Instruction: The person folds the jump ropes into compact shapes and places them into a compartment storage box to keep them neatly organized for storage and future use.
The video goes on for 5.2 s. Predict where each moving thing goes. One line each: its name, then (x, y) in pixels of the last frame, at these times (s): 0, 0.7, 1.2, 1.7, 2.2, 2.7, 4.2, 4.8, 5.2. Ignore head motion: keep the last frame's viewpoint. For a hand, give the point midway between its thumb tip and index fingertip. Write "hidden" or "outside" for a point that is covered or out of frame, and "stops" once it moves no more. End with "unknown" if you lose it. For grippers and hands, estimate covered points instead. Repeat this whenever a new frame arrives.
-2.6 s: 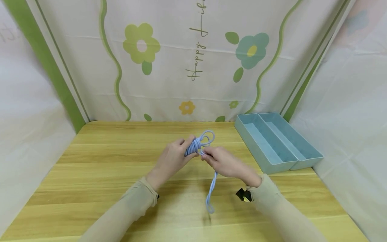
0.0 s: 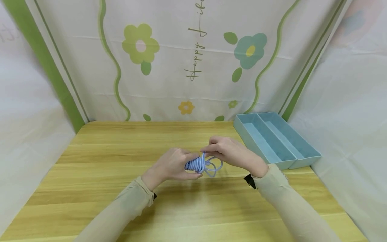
light blue jump rope: (198, 164) (199, 166) (199, 165) (197, 163) (195, 154) (196, 150) (191, 148) (191, 150) (186, 143)
left hand: (199, 169) (205, 172) (205, 169) (203, 165) (199, 156) (200, 152) (197, 147) (195, 150) (191, 142)
right hand: (204, 156) (204, 157) (203, 155) (204, 151) (201, 151) (199, 150) (203, 163) (205, 163) (202, 152)

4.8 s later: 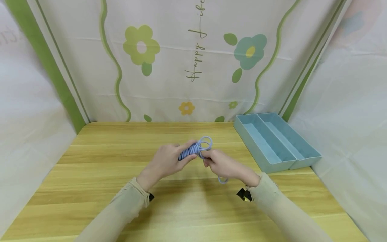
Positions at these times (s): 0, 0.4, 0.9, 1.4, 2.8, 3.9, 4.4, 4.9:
light blue jump rope: (191, 150) (186, 143) (186, 145) (186, 145) (193, 151) (195, 154) (193, 154) (186, 145)
left hand: (196, 150) (191, 143) (190, 143) (189, 144) (199, 151) (201, 153) (197, 153) (189, 146)
right hand: (205, 163) (203, 152) (203, 153) (216, 138) (206, 154) (208, 146) (214, 146) (208, 153)

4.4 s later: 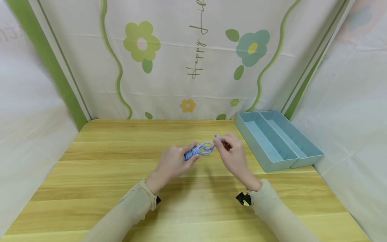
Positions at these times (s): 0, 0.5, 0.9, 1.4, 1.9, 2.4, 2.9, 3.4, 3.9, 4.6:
light blue jump rope: (193, 152) (186, 143) (187, 141) (185, 138) (187, 137) (186, 135) (190, 135) (198, 137) (204, 138) (210, 136)
left hand: (198, 152) (190, 144) (190, 142) (188, 137) (189, 136) (189, 132) (194, 132) (202, 134) (201, 133) (207, 139)
right hand: (214, 144) (208, 151) (202, 156) (206, 153) (201, 159) (198, 161) (203, 159) (205, 145) (207, 152) (212, 140)

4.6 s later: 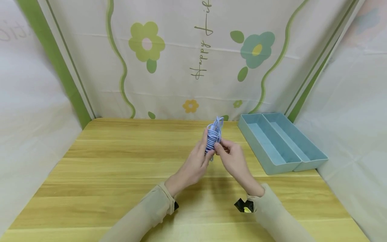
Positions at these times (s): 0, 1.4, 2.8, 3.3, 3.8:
light blue jump rope: (213, 137) (229, 146) (272, 134) (271, 142) hidden
left hand: (210, 140) (215, 151) (193, 151) (192, 151) unknown
right hand: (215, 142) (227, 151) (272, 141) (273, 149) unknown

